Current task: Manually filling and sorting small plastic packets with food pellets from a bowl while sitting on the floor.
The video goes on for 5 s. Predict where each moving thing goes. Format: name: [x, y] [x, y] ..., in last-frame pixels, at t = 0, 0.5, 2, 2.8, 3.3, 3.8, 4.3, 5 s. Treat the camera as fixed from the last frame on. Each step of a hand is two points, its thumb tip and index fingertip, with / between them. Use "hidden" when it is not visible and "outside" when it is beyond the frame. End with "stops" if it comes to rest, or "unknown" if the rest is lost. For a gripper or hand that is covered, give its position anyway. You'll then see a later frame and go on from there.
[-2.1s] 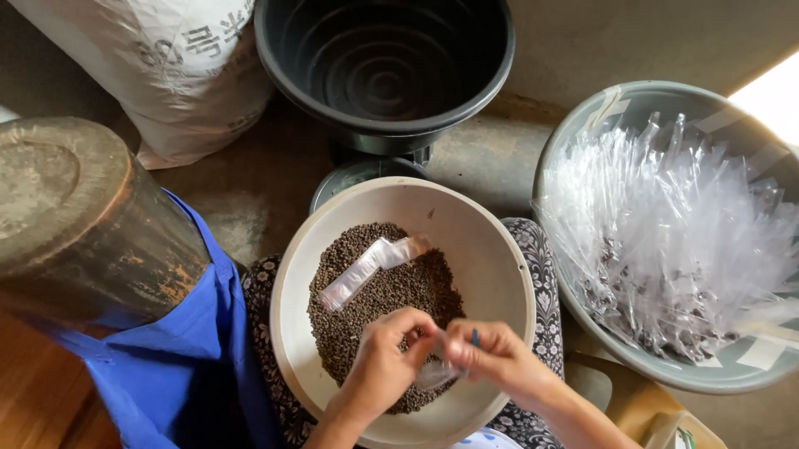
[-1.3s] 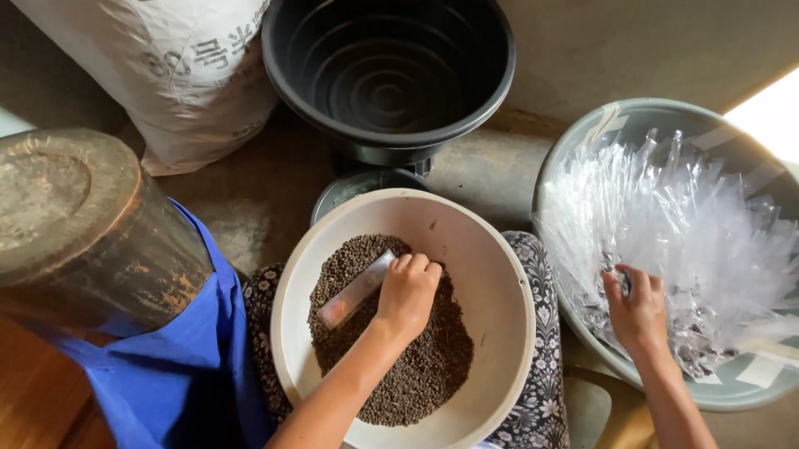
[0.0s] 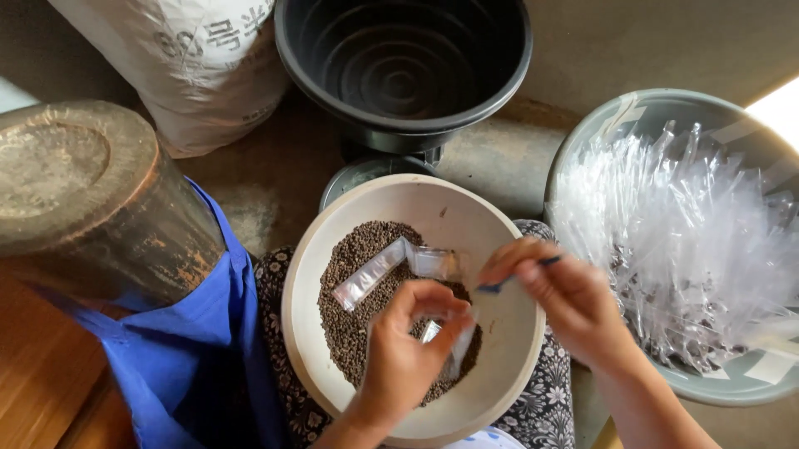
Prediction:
small blue plastic spoon: [514, 276] [506, 295] [469, 339] [479, 279] [439, 295] [521, 256] [554, 248] [445, 305]
narrow clear plastic packet: [449, 340] [455, 305] [399, 256] hidden hidden hidden hidden hidden
narrow clear plastic packet: hidden hidden hidden [446, 265] [377, 331] [434, 291] [480, 276] [415, 306]
left hand: [469, 322]/[451, 302] [487, 322]/[482, 308] [371, 214]/[374, 228] [468, 257]/[470, 259] [434, 341]/[383, 317] [465, 307]/[444, 277] [441, 309]/[446, 331] [418, 292]/[414, 276]
right hand: [520, 271]/[495, 280] [474, 292]/[471, 299] [441, 332]/[441, 337] [483, 267]/[467, 235] [432, 306]/[436, 323] [506, 267]/[487, 258] [524, 248]/[524, 258] [428, 312]/[423, 321]

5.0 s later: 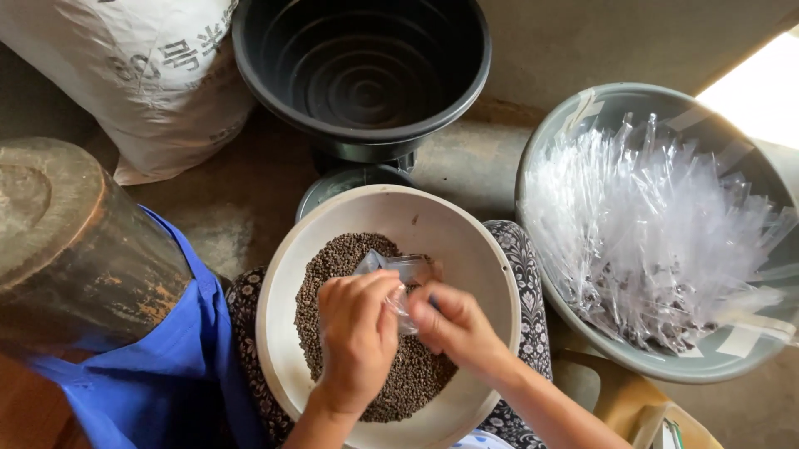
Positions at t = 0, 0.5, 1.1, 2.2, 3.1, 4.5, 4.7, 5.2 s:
small blue plastic spoon: [432, 303] [477, 295] [617, 245] [465, 270] [521, 263] [465, 344] [556, 262] [500, 285]
narrow clear plastic packet: [401, 306] [434, 301] [606, 219] hidden hidden hidden hidden hidden
narrow clear plastic packet: hidden hidden hidden [426, 353] [450, 278] [379, 280] [490, 209] hidden
left hand: [402, 292]/[397, 276] [445, 329]/[441, 304] [443, 267]/[446, 265] [445, 360]/[431, 351] [425, 292]/[422, 293] [314, 225]/[314, 222] [420, 218]/[425, 215] [448, 269]/[446, 265]
right hand: [415, 311]/[411, 321] [441, 301]/[441, 274] [601, 240]/[607, 242] [460, 261]/[454, 287] [492, 271]/[484, 268] [435, 339]/[440, 346] [546, 258]/[541, 267] [507, 258]/[490, 248]

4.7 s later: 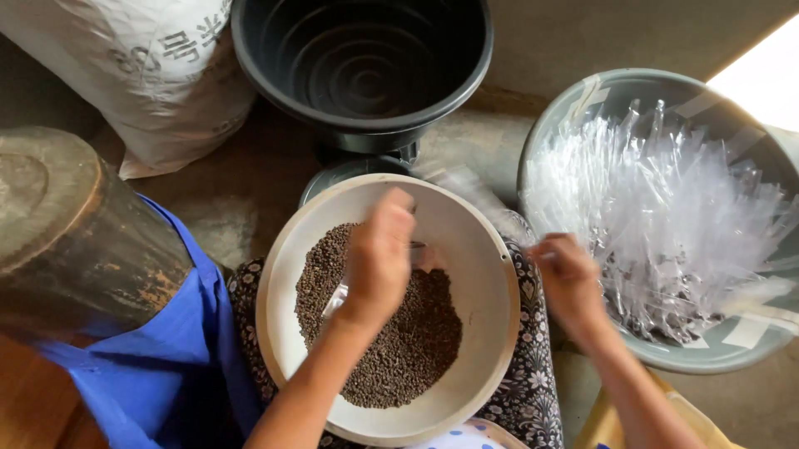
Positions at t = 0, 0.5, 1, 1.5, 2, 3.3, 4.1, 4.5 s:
small blue plastic spoon: [547, 256] [490, 279] [489, 264] [488, 244] [520, 229] [440, 311] [539, 271] [411, 283]
narrow clear plastic packet: hidden [428, 258] [360, 309] [410, 290] [450, 266] [404, 282] hidden hidden
narrow clear plastic packet: hidden hidden hidden hidden hidden hidden [428, 264] [366, 311]
left hand: [407, 212]/[413, 210] [437, 264]/[435, 259] [383, 323]/[342, 313] [429, 305]/[412, 285] [406, 308]/[416, 329] [394, 264]/[397, 271] [435, 264]/[437, 264] [361, 329]/[323, 311]
right hand: [537, 252]/[532, 261] [497, 252]/[481, 243] [410, 318]/[410, 327] [467, 259]/[450, 254] [497, 230]/[491, 238] [420, 308]/[416, 317] [560, 242]/[536, 253] [415, 298]/[410, 306]

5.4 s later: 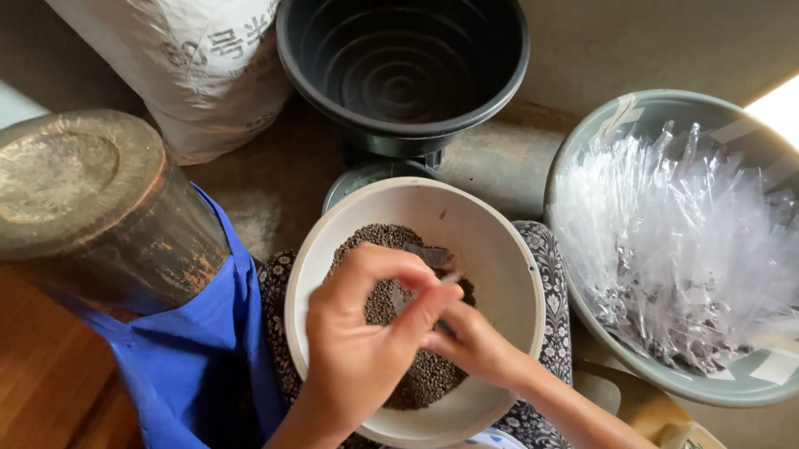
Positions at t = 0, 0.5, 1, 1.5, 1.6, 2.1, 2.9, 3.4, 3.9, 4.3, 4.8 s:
small blue plastic spoon: [444, 328] [479, 351] [461, 292] [487, 299] [466, 315] [580, 284] [550, 276] [470, 285] [460, 269] [503, 267] [484, 298]
narrow clear plastic packet: [427, 292] [417, 298] [433, 303] [443, 309] [427, 284] [488, 231] hidden hidden hidden hidden hidden
narrow clear plastic packet: hidden hidden hidden hidden hidden [418, 292] [459, 304] [437, 281] [390, 318] [457, 311] [457, 302]
left hand: [450, 295]/[428, 281] [401, 266]/[408, 262] [434, 280]/[427, 268] [450, 299]/[450, 308] [427, 269]/[427, 277] [445, 197]/[431, 184] [447, 311]/[450, 306] [475, 274]/[481, 266] [439, 315]/[404, 304] [476, 326]/[456, 295] [487, 329]/[480, 279]
right hand: [421, 340]/[418, 320] [453, 349]/[437, 339] [442, 297]/[435, 307] [455, 299]/[448, 293] [441, 311]/[439, 312] [567, 281]/[560, 277] [555, 269]/[543, 263] [464, 285]/[448, 254] [458, 267]/[456, 282] [508, 261]/[486, 274] [459, 312]/[464, 304]

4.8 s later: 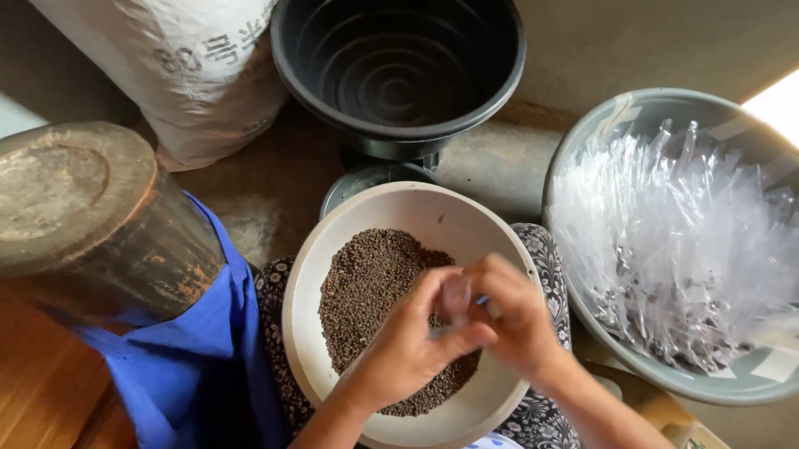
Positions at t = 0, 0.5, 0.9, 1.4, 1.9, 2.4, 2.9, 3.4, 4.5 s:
small blue plastic spoon: [481, 302] [597, 241] [461, 374] [460, 302] [513, 286] [546, 319] [485, 276] [488, 295] hidden
narrow clear plastic packet: [452, 308] [508, 270] [433, 291] [439, 285] [466, 288] [468, 291] [467, 280] [468, 285] hidden
left hand: [483, 335]/[477, 283] [468, 303]/[474, 330] [431, 287]/[431, 265] [429, 290]/[431, 280] [441, 312]/[443, 290] [428, 274]/[431, 275] [452, 304]/[458, 303] [453, 322]/[450, 309] unknown
right hand: [456, 316]/[460, 308] [556, 231]/[559, 236] [442, 372]/[432, 372] [434, 314]/[430, 308] [479, 283]/[472, 273] [506, 323]/[508, 323] [458, 275]/[475, 277] [464, 300]/[463, 313] [540, 244]/[558, 224]

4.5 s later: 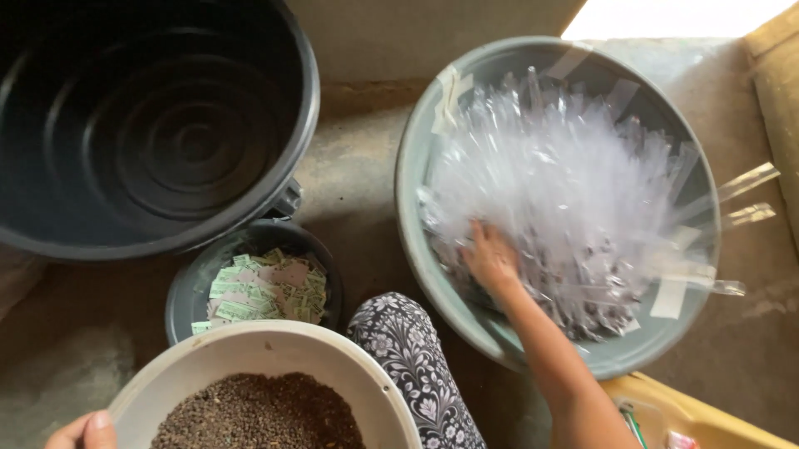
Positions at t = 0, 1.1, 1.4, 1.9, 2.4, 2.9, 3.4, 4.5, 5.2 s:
right hand: [462, 250]/[473, 220] outside [520, 421]/[516, 407] [650, 428]/[673, 416] [644, 416]/[659, 401] outside [418, 393]/[423, 396] outside outside

